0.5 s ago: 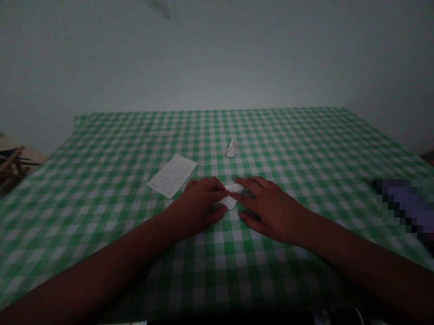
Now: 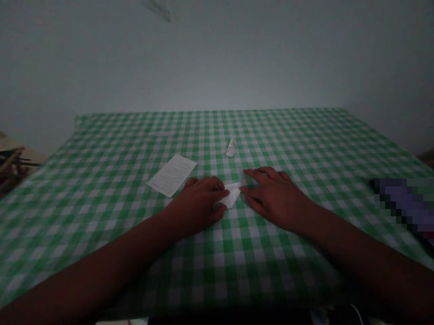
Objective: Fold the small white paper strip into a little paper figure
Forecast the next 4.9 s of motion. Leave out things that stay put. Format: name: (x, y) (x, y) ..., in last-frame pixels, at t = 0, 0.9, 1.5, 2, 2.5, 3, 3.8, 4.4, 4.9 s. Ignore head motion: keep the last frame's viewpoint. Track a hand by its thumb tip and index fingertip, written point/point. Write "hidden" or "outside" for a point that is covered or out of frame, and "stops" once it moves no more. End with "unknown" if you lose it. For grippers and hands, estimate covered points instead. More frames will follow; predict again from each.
left hand: (224, 208)/(231, 198) (225, 208)/(231, 197) (225, 208)/(231, 197) (219, 211)/(232, 196) (218, 205)/(227, 197) (214, 204)/(224, 203) (222, 197)/(222, 196) (224, 193)/(222, 194) (226, 202)/(226, 194)
right hand: (248, 199)/(242, 193) (232, 204)/(238, 197) (244, 185)/(248, 183) (241, 191)/(237, 190) (241, 207)/(230, 205) (243, 208)/(230, 208) (243, 210)/(231, 212) (241, 209)/(226, 204) (240, 211)/(227, 201)

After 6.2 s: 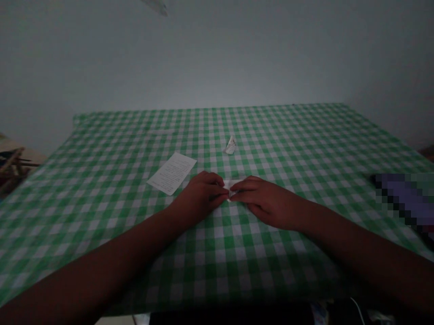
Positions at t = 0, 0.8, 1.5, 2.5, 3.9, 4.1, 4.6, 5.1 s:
left hand: (226, 197)/(230, 196) (226, 197)/(228, 194) (227, 197)/(229, 194) (226, 200)/(228, 197) (222, 215)/(232, 197) stops
right hand: (246, 203)/(228, 204) (245, 206)/(228, 204) (244, 202)/(230, 192) (245, 202)/(229, 192) (244, 202)/(229, 192) (244, 202)/(229, 191) (244, 203)/(228, 192) (241, 206)/(230, 195)

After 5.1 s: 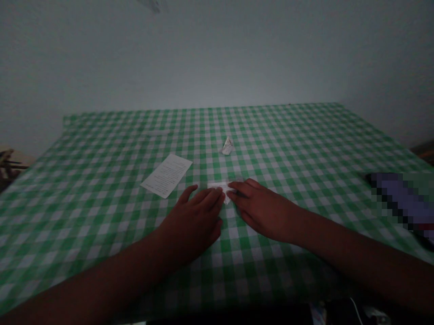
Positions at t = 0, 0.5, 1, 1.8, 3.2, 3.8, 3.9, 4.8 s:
left hand: (218, 219)/(227, 199) (217, 218)/(227, 200) (214, 217)/(227, 200) (213, 214)/(227, 201) (223, 201)/(223, 204) (222, 202)/(223, 203) stops
right hand: (238, 208)/(227, 196) (237, 211)/(224, 200) (239, 214)/(223, 207) (239, 213)/(225, 208) (237, 207)/(224, 199) (236, 207)/(224, 199) (237, 208)/(224, 199) (239, 212)/(221, 202)

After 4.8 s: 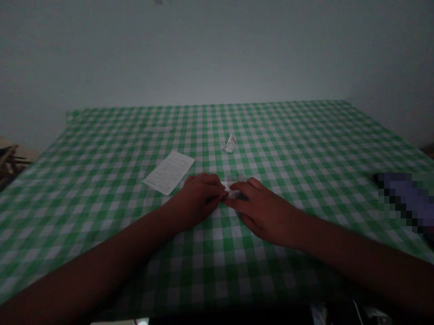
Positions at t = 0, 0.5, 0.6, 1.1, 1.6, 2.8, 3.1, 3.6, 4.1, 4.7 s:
left hand: (223, 198)/(229, 199) (222, 199)/(229, 198) (223, 199)/(229, 199) (220, 202)/(224, 201) (219, 203)/(226, 200) (225, 207)/(224, 206) (225, 208)/(226, 207) (224, 209)/(228, 210) stops
right hand: (242, 211)/(223, 200) (240, 213)/(225, 207) (240, 214)/(225, 207) (241, 213)/(226, 207) (241, 200)/(228, 196) (235, 195)/(232, 196) stops

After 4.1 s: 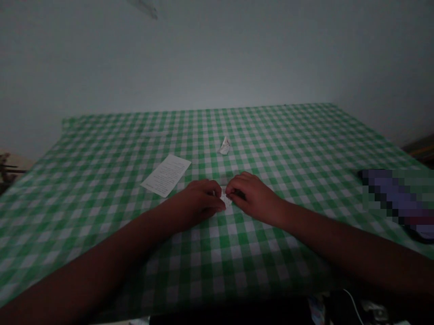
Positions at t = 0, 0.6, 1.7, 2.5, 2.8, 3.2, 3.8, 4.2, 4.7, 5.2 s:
left hand: (218, 210)/(224, 212) (218, 209)/(226, 210) (211, 211)/(224, 213) (210, 211)/(223, 210) (211, 211)/(225, 210) (211, 212)/(225, 211) (217, 206)/(218, 206) (216, 205)/(218, 199) (213, 207)/(221, 207) (212, 207)/(221, 208)
right hand: (229, 195)/(228, 197) (229, 194)/(228, 197) (230, 194)/(228, 197) (228, 201)/(226, 201) (229, 204)/(225, 202) (229, 204)/(227, 203) (231, 212)/(222, 197) stops

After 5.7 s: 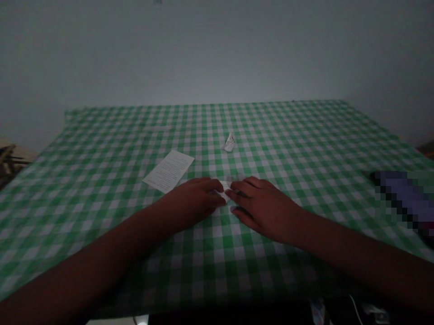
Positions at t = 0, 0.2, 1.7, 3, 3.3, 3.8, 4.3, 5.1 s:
left hand: (216, 206)/(225, 206) (215, 207)/(225, 206) (222, 217)/(228, 206) (220, 217)/(227, 209) (220, 217)/(228, 207) (220, 218)/(228, 208) (218, 220)/(227, 208) (216, 218)/(223, 213)
right hand: (234, 211)/(225, 193) (235, 211)/(225, 193) (245, 205)/(232, 196) (236, 187)/(242, 191) (242, 179)/(246, 183) (241, 180)/(245, 183) (236, 186)/(243, 190) (230, 200)/(237, 201)

